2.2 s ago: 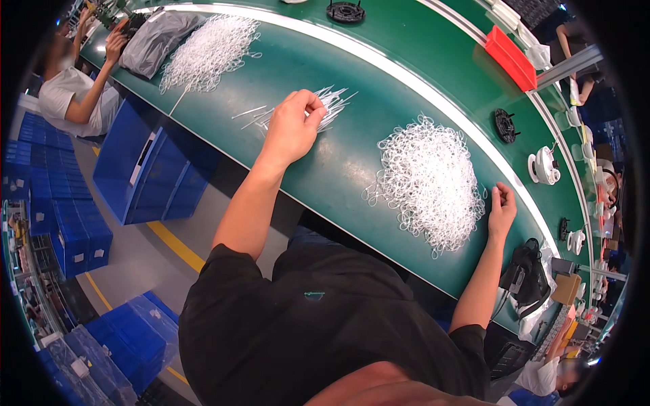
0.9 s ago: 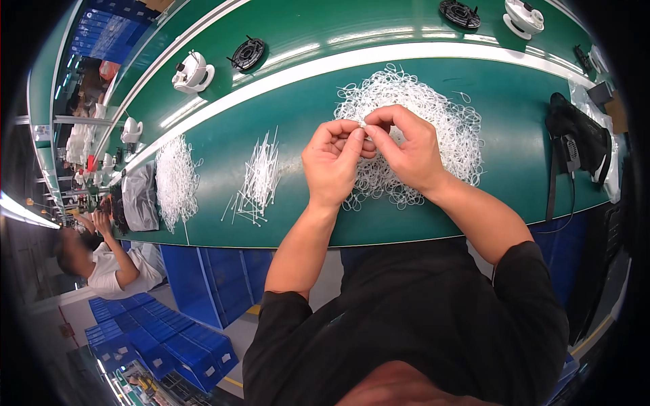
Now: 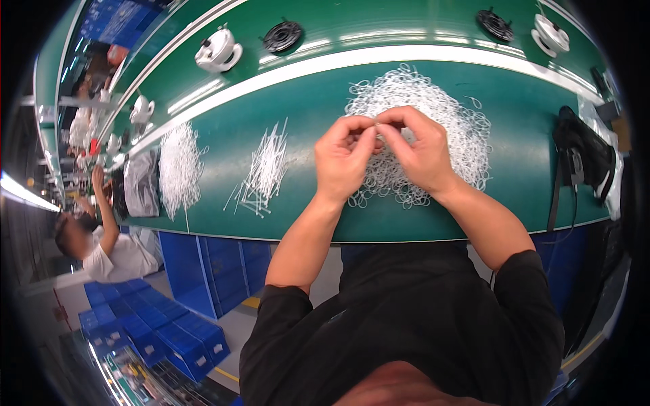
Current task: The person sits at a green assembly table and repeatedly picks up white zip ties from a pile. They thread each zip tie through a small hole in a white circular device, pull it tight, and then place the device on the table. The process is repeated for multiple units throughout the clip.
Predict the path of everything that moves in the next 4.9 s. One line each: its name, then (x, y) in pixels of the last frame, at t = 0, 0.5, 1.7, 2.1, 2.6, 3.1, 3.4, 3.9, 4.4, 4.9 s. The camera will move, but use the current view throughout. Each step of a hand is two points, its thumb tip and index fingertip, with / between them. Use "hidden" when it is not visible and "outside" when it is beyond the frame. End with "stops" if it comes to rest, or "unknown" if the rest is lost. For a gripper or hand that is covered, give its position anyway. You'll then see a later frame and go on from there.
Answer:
white zip tie: hidden hidden (366, 141) (379, 124) (376, 125) (372, 136) hidden hidden hidden hidden
white zip tie: hidden hidden hidden hidden hidden hidden (215, 222) (221, 214) (213, 230) (340, 203)
left hand: (372, 129)/(371, 122) (304, 126)/(301, 124) (339, 119)/(344, 115) (370, 126)/(368, 121) (369, 124)/(369, 120) (368, 141)/(370, 136) (324, 159)/(320, 150) (219, 222)/(215, 221) (224, 219)/(223, 220) (341, 192)/(338, 190)
right hand: (385, 127)/(383, 119) (388, 134)/(390, 129) (380, 149)/(378, 134) (392, 123)/(393, 114) (388, 130)/(388, 126) (379, 138)/(381, 129) (374, 150)/(374, 143) (372, 151)/(371, 144) (367, 187)/(354, 174) (374, 188)/(368, 188)

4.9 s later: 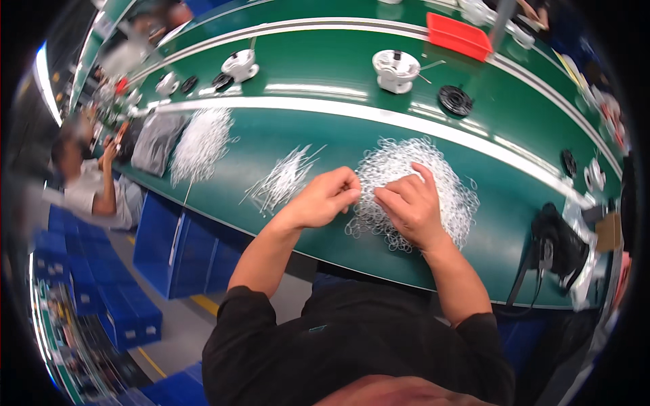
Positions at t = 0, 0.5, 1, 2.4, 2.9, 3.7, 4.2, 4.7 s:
white zip tie: (365, 191) (406, 164) (412, 161) (393, 172) hidden hidden hidden hidden
white zip tie: hidden hidden hidden hidden (310, 146) (350, 146) (395, 168) (396, 162)
left hand: (359, 193)/(356, 193) (394, 164)/(392, 160) (398, 166)/(397, 164) (390, 177)/(389, 175) (303, 153)/(301, 152) (346, 151)/(342, 148) (389, 169)/(389, 165) unknown
right hand: (384, 197)/(382, 192) (399, 176)/(397, 174) (412, 165)/(417, 154) (400, 174)/(401, 171) (403, 171)/(405, 168) (384, 194)/(388, 175) (404, 166)/(407, 158) (402, 170)/(403, 165)

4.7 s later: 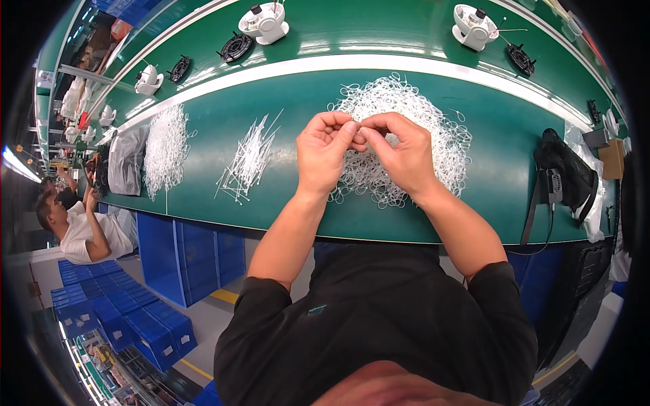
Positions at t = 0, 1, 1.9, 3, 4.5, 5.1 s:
white circular device: (474, 26) (474, 26) (500, 40) (488, 104) (506, 112) (510, 112)
white zip tie: (359, 124) (402, 129) (445, 112) (514, 72) (533, 87) hidden
right hand: (368, 131)/(368, 125) (412, 138)/(419, 126) (544, 50)/(549, 60) (545, 92)/(536, 88) (546, 76)/(539, 77) (538, 98)/(536, 91)

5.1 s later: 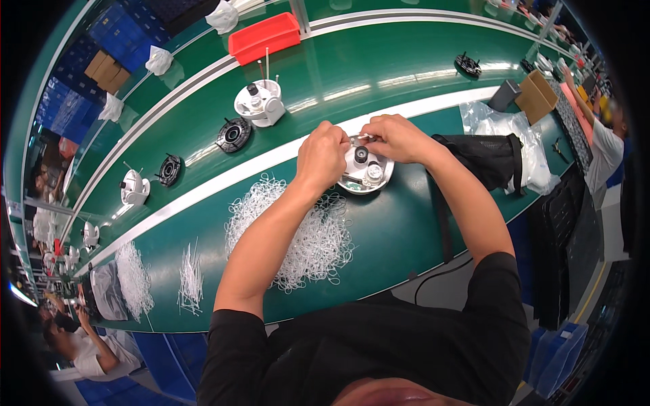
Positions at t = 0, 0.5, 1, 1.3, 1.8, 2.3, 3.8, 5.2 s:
white circular device: (364, 167) (358, 137) (380, 72) stops
white circular device: (259, 103) (241, 108) (241, 114) (279, 112) (314, 165) (321, 151) (309, 180) (372, 172)
looped white zip tie: hidden hidden hidden hidden hidden (299, 191) (317, 132) hidden
left hand: (347, 145)/(342, 145) (250, 104)/(259, 115) (258, 113)/(269, 114) (288, 123)/(298, 123) (318, 159)/(329, 165) (294, 181)/(292, 175) (315, 137)/(312, 129) (351, 142)/(352, 138)
right hand: (371, 148)/(367, 141) (373, 120)/(376, 123) (386, 69)/(402, 72) (329, 93)/(333, 91) (343, 104)/(337, 109) (346, 102)/(339, 97) (322, 138)/(323, 136) (372, 139)/(371, 135)

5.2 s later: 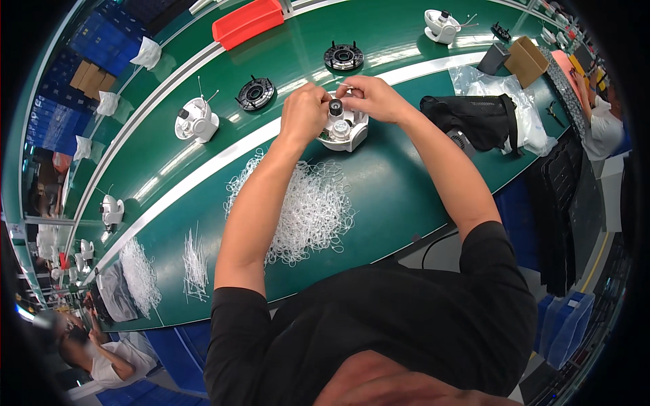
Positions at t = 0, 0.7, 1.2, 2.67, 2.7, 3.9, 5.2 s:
white circular device: (342, 124) (323, 114) (338, 47) hidden hidden (450, 40) (450, 40)
white circular device: (196, 120) (196, 120) (221, 97) (355, 110) (353, 111) (342, 122) (332, 124)
looped white zip tie: hidden hidden hidden (335, 154) (334, 155) (303, 96) (324, 88)
left hand: (326, 105)/(326, 102) (240, 89)/(237, 96) (208, 107)/(215, 109) (328, 159)/(325, 151) (328, 160)/(324, 152) (302, 102)/(301, 96) (320, 93)/(320, 88)
right hand: (345, 100)/(344, 97) (348, 90)/(351, 87) (357, 38)/(371, 39) (365, 77)/(357, 76) (364, 77)/(356, 77) (339, 92)/(334, 93) (335, 95)/(329, 98)

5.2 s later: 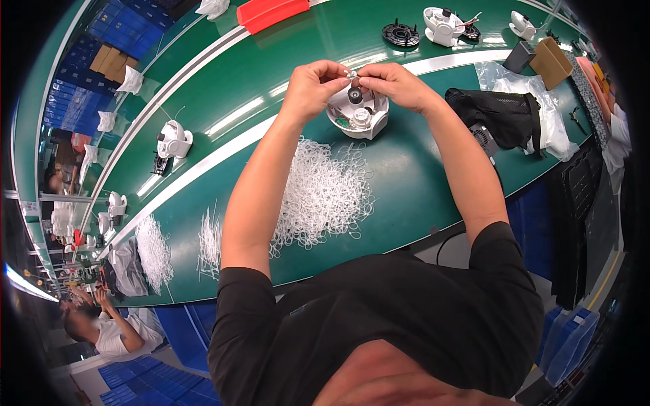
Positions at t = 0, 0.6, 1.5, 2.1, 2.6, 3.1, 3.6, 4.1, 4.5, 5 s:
white circular device: (357, 109) (349, 112) (369, 114) (385, 103) (336, 53) (353, 62) stops
looped white zip tie: hidden hidden hidden hidden hidden hidden hidden (367, 140) (375, 140) (288, 85)
left hand: (347, 80)/(347, 75) (342, 90)/(341, 87) (341, 92)/(339, 91) (342, 94)/(342, 103) (314, 58)/(314, 65) (296, 128)/(291, 122) (296, 129)/(290, 124) (355, 132)/(346, 127) (366, 140)/(361, 136) (286, 83)/(287, 87)
right hand: (361, 82)/(356, 85) (354, 69)/(349, 69) (374, 93)/(371, 91) (397, 62)/(393, 67) (384, 87)/(385, 86) (379, 93)/(380, 91) (382, 94)/(383, 92) stops

